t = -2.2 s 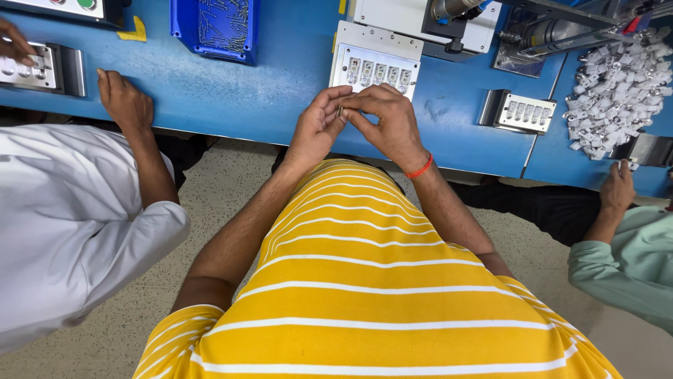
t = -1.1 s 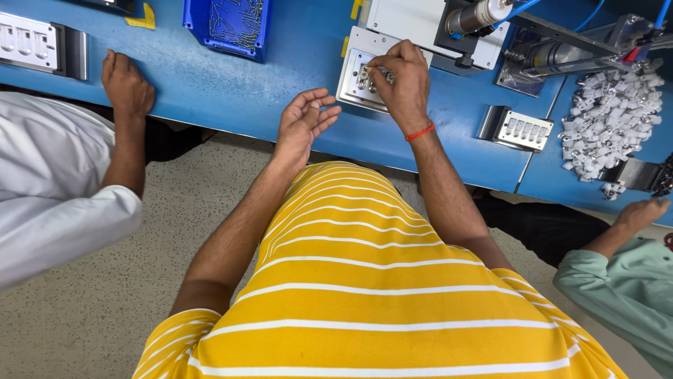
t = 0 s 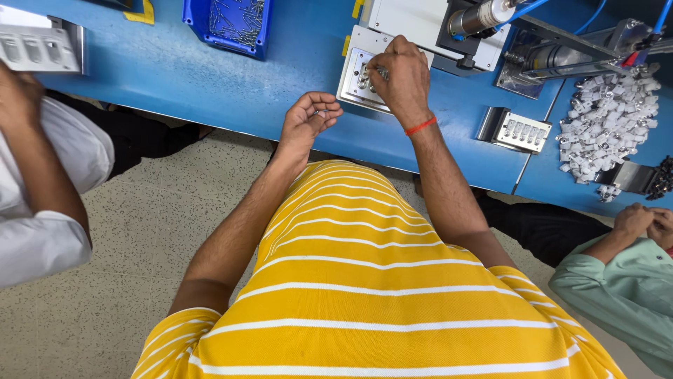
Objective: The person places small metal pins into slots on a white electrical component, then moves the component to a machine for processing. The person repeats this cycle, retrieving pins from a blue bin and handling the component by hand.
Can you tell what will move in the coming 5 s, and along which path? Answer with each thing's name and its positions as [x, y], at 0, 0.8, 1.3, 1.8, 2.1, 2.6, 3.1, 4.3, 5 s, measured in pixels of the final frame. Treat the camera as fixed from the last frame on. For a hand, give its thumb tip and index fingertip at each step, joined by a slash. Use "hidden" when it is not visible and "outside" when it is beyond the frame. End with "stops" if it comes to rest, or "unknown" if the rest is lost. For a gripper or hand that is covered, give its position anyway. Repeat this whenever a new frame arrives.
five-slot metal tray with white components: [382, 78] [387, 76] [307, 21] outside outside stops
five-slot metal tray: [34, 49] [34, 49] [34, 49] [34, 49] [34, 49] [297, 95] [455, 164] [503, 180] [503, 180]
five-slot metal tray with white components: [524, 132] [524, 132] [524, 132] [524, 132] [524, 132] [524, 132] hidden [497, 135] [387, 100]
left hand: [324, 113]/[332, 99] [318, 116]/[323, 101] [277, 122]/[286, 112] [250, 123]/[261, 118] [248, 117]/[259, 113] [286, 108]/[293, 107] [352, 110]/[357, 110] [347, 125]/[346, 122] [354, 106]/[348, 118]
right hand: [370, 73]/[371, 64] [383, 108]/[390, 55] [305, 55]/outside [244, 17]/outside [252, 31]/[250, 5] [301, 110]/[290, 94] [438, 169]/[442, 156] [477, 150]/[494, 110] [376, 126]/[391, 78]

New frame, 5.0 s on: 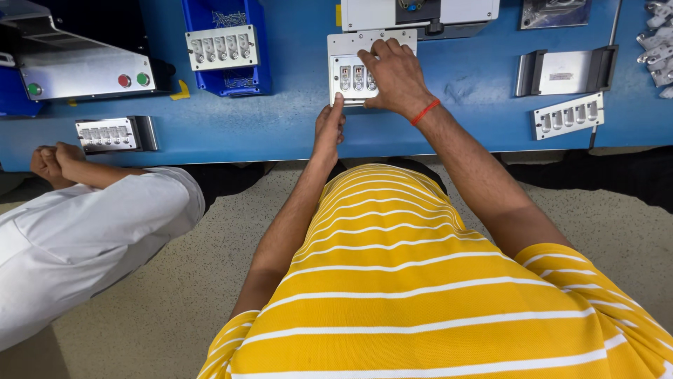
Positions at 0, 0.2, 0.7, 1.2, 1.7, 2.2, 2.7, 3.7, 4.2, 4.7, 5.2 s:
five-slot metal tray with white components: [222, 47] [222, 47] [222, 47] [222, 47] [231, 42] outside stops
five-slot metal tray with white components: [369, 78] [368, 78] [388, 67] stops
handful of small metal pins: hidden hidden hidden hidden hidden hidden hidden hidden [254, 55] [234, 69] [235, 68]
left hand: [339, 96]/[347, 110] [338, 97]/[345, 111] [328, 128]/[338, 128] [298, 116]/[302, 114] [249, 67]/[258, 71] [257, 58]/[236, 39] [265, 61]/[246, 50] [231, 40]/[253, 53] [236, 36]/[240, 27] [209, 62]/[220, 40] [218, 45]/[233, 48]
right hand: [370, 107]/[364, 55] [368, 110]/[361, 51] outside unknown

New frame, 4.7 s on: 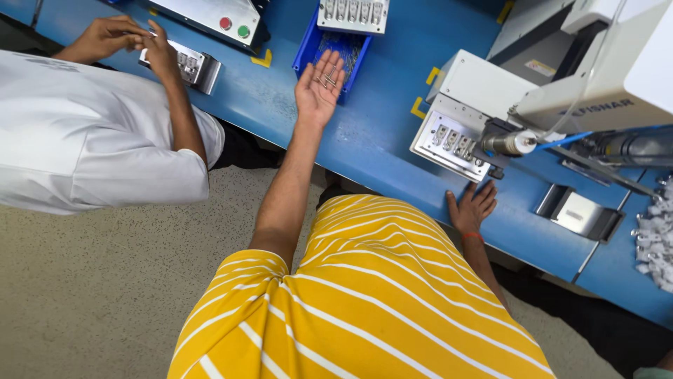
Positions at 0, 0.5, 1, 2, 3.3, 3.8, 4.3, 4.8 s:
handful of small metal pins: [325, 80] [322, 79] [324, 79] [327, 81] [361, 101] [360, 155] [385, 188] [439, 216]
left hand: [310, 63]/[329, 53] [321, 54]/[331, 63] [328, 69]/[332, 65] [325, 67]/[326, 63] [356, 86]/[369, 83] [365, 139]/[373, 142] [393, 175]/[400, 178] [451, 212]/[455, 206]
right hand: [446, 192]/[477, 178] [447, 193]/[476, 178] [446, 195]/[475, 182] [447, 191]/[477, 179] [447, 192]/[475, 180] [455, 197]/[481, 189] [458, 206]/[481, 196] [478, 232]/[477, 228]

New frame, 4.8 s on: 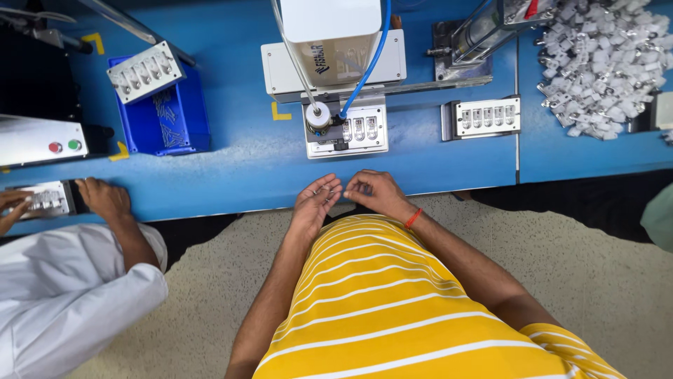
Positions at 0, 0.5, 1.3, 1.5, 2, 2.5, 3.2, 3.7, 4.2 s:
handful of small metal pins: [321, 195] [337, 197] [333, 191] [333, 191] [301, 196] [268, 195] [278, 189] [274, 188] [264, 192]
left hand: [327, 186]/[333, 176] [345, 187]/[351, 176] [341, 184]/[348, 169] [334, 187]/[342, 170] [306, 190]/[311, 183] [270, 189]/[281, 181] [281, 184]/[289, 191] [276, 177]/[283, 173] [267, 191]/[273, 178]
right hand: [347, 196]/[349, 190] [354, 197]/[351, 188] [351, 186]/[349, 178] [351, 184]/[350, 179] [334, 148]/[336, 144] [308, 133]/[310, 130] [275, 185]/[272, 176] [287, 143]/[288, 140] [296, 126]/[298, 124]

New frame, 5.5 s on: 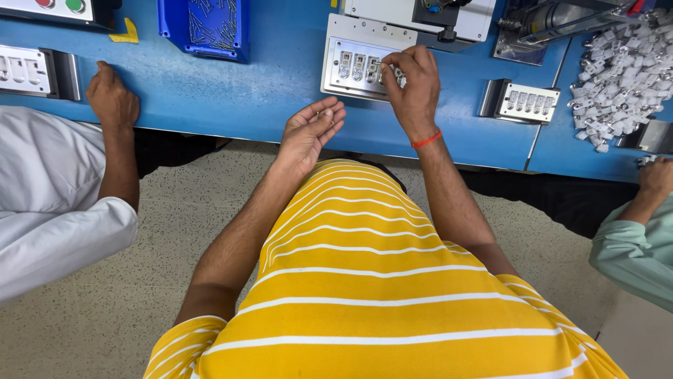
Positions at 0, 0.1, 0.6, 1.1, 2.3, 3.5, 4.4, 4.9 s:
five-slot metal tray with white components: [372, 69] [372, 69] [372, 69] [372, 69] [372, 69] [372, 69] [288, 67] outside
left hand: [331, 112]/[335, 101] [328, 110]/[333, 101] [322, 108]/[329, 100] [327, 104]/[335, 95] [326, 119]/[329, 97] [310, 125]/[310, 109] [281, 89]/[280, 72] [197, 8]/outside
right hand: [384, 68]/[387, 64] [381, 65]/[385, 61] [380, 64]/[383, 59] [345, 112]/[345, 98] [356, 70]/[357, 59] [346, 63]/[349, 46] [279, 112]/[262, 53] [335, 141]/[333, 112]

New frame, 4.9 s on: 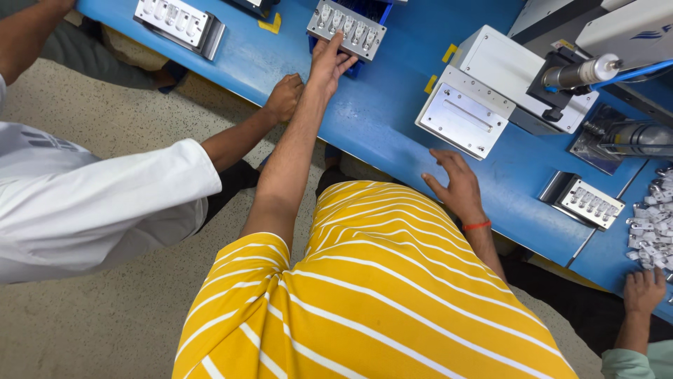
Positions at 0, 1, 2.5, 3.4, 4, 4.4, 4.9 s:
five-slot metal tray with white components: [346, 28] [355, 7] outside stops
left hand: [340, 33]/[342, 28] [348, 8]/[348, 3] [348, 45]/[352, 43] [357, 30]/[358, 23] [348, 114]/[344, 91] [357, 139]/[350, 99] [357, 142]/[350, 99]
right hand: [422, 176]/[430, 150] [430, 190]/[439, 170] [443, 196]/[476, 163] [449, 195]/[482, 161] [446, 195]/[480, 160] [444, 186]/[497, 155] [441, 186]/[499, 158]

